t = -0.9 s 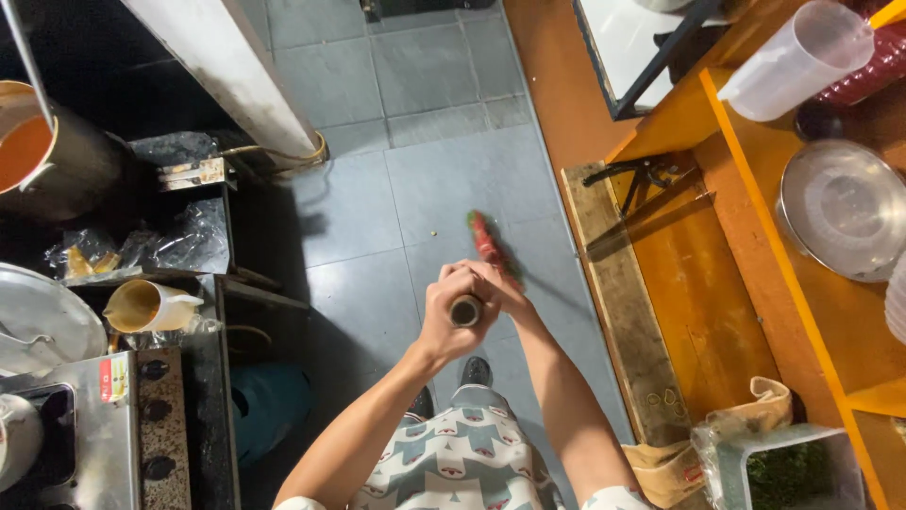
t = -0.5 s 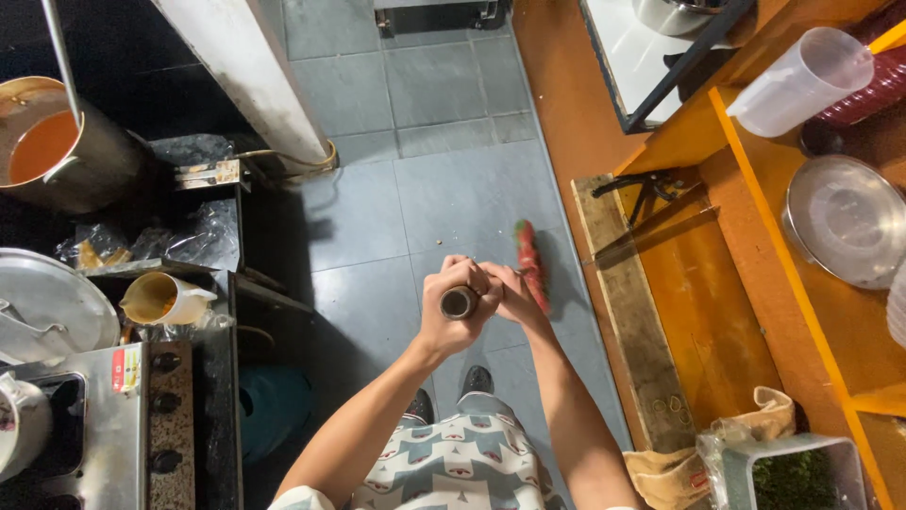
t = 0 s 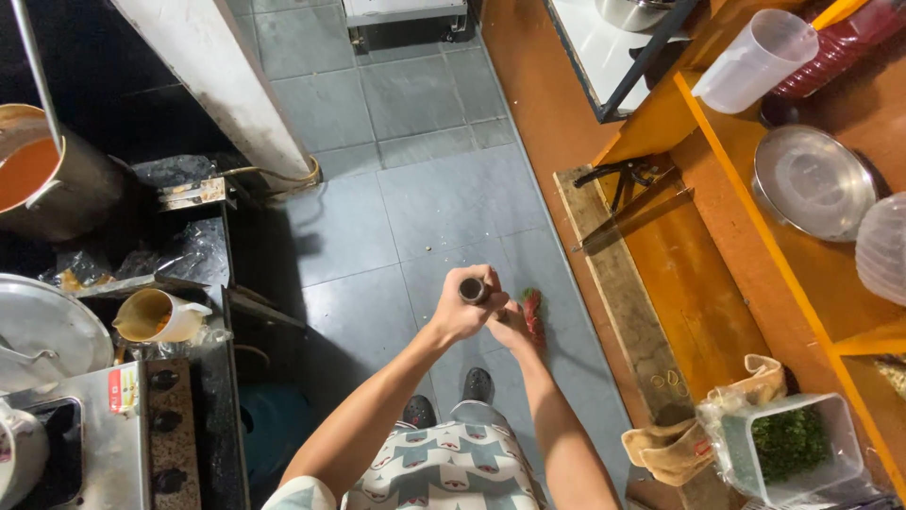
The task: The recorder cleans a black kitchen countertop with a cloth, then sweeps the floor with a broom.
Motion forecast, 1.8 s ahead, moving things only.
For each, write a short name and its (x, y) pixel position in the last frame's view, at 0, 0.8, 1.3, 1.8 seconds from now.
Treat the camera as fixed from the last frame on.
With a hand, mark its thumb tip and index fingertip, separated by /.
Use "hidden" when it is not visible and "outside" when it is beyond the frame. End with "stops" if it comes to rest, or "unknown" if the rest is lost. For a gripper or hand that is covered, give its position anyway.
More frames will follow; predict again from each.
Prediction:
wooden-handled broom with red head: (501, 303) (479, 229) (468, 317) (494, 350)
left hand: (501, 296)/(487, 297) (457, 287)/(445, 241) (470, 324)/(455, 314) (518, 316)/(509, 312)
right hand: (474, 309)/(482, 297) (446, 216)/(450, 206) (474, 279)/(470, 267) (524, 272)/(528, 279)

